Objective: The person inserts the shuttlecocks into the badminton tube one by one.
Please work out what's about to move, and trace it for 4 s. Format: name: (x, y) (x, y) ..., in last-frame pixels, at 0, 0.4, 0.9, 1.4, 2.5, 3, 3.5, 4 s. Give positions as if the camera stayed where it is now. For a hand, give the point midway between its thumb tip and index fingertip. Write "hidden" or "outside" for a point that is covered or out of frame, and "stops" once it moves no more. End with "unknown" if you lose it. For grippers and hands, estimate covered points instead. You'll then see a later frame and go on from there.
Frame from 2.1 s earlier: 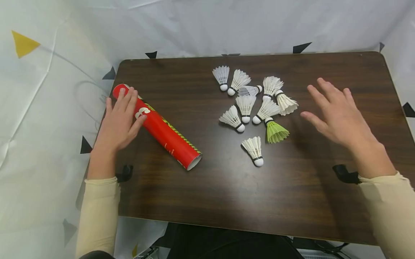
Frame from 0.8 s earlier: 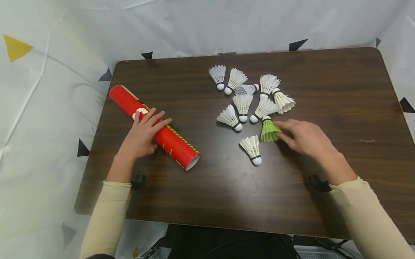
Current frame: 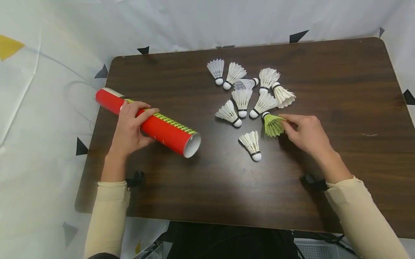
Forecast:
red badminton tube: (149, 122) (143, 130) (152, 128) (154, 131) (155, 132) (155, 131) (151, 130) (149, 130)
yellow-green shuttlecock: (272, 124) (278, 116) (252, 120) (219, 139) (216, 139) (218, 145) (215, 141) (211, 135)
left hand: (161, 123) (144, 117) (154, 120) (165, 126) (168, 129) (171, 129) (168, 127) (165, 127)
right hand: (279, 120) (285, 114) (264, 116) (230, 129) (215, 131) (221, 132) (216, 129) (213, 125)

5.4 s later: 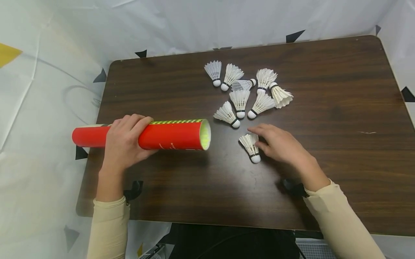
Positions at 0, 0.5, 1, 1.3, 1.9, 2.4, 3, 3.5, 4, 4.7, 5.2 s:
white feather shuttlecock: (250, 147) (249, 148) (249, 138) (259, 126) (254, 125) (230, 138) (222, 138) (217, 138) hidden hidden hidden
right hand: (252, 136) (253, 140) (258, 137) (269, 129) (266, 129) (239, 138) (225, 143) (214, 144) (212, 146) (211, 145) (217, 139)

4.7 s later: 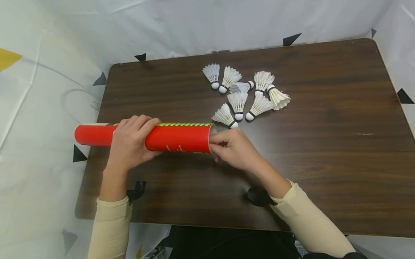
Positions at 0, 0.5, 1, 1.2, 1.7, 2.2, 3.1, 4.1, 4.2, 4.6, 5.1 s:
white feather shuttlecock: (259, 106) (259, 106) (259, 106) (259, 106) (259, 106) (256, 111) (267, 110) (213, 132) (211, 134) stops
right hand: (210, 146) (215, 139) (247, 120) (263, 110) (266, 107) (265, 111) (275, 115) (223, 142) (219, 145) (213, 148) (209, 149)

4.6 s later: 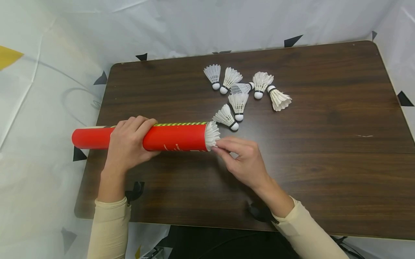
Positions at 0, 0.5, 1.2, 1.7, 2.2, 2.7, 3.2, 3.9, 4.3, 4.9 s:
right hand: (213, 148) (210, 150) (209, 151) (209, 155) (207, 152) (242, 125) (278, 110) (276, 104) (279, 102) (287, 103)

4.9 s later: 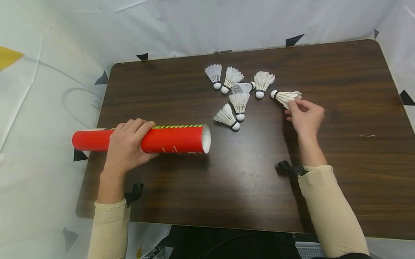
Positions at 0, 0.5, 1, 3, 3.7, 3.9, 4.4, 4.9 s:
white feather shuttlecock: (287, 98) (291, 101) (276, 104) (214, 138) hidden hidden hidden hidden
right hand: (288, 102) (295, 107) (286, 112) (211, 149) (209, 148) (209, 149) (208, 146) (215, 137)

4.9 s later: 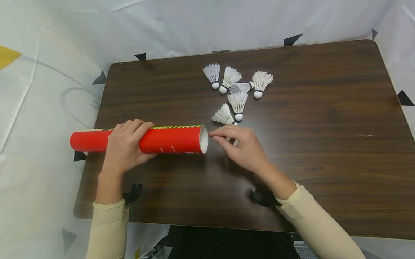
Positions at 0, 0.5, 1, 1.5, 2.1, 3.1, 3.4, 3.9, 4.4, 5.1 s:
white feather shuttlecock: (224, 116) (224, 116) (224, 116) (218, 117) (220, 117) (243, 115) (243, 116) (219, 131) (207, 135) (206, 136)
right hand: (213, 137) (223, 123) (222, 116) (222, 116) (225, 115) (249, 118) (255, 121) (235, 136) (216, 146) (205, 150)

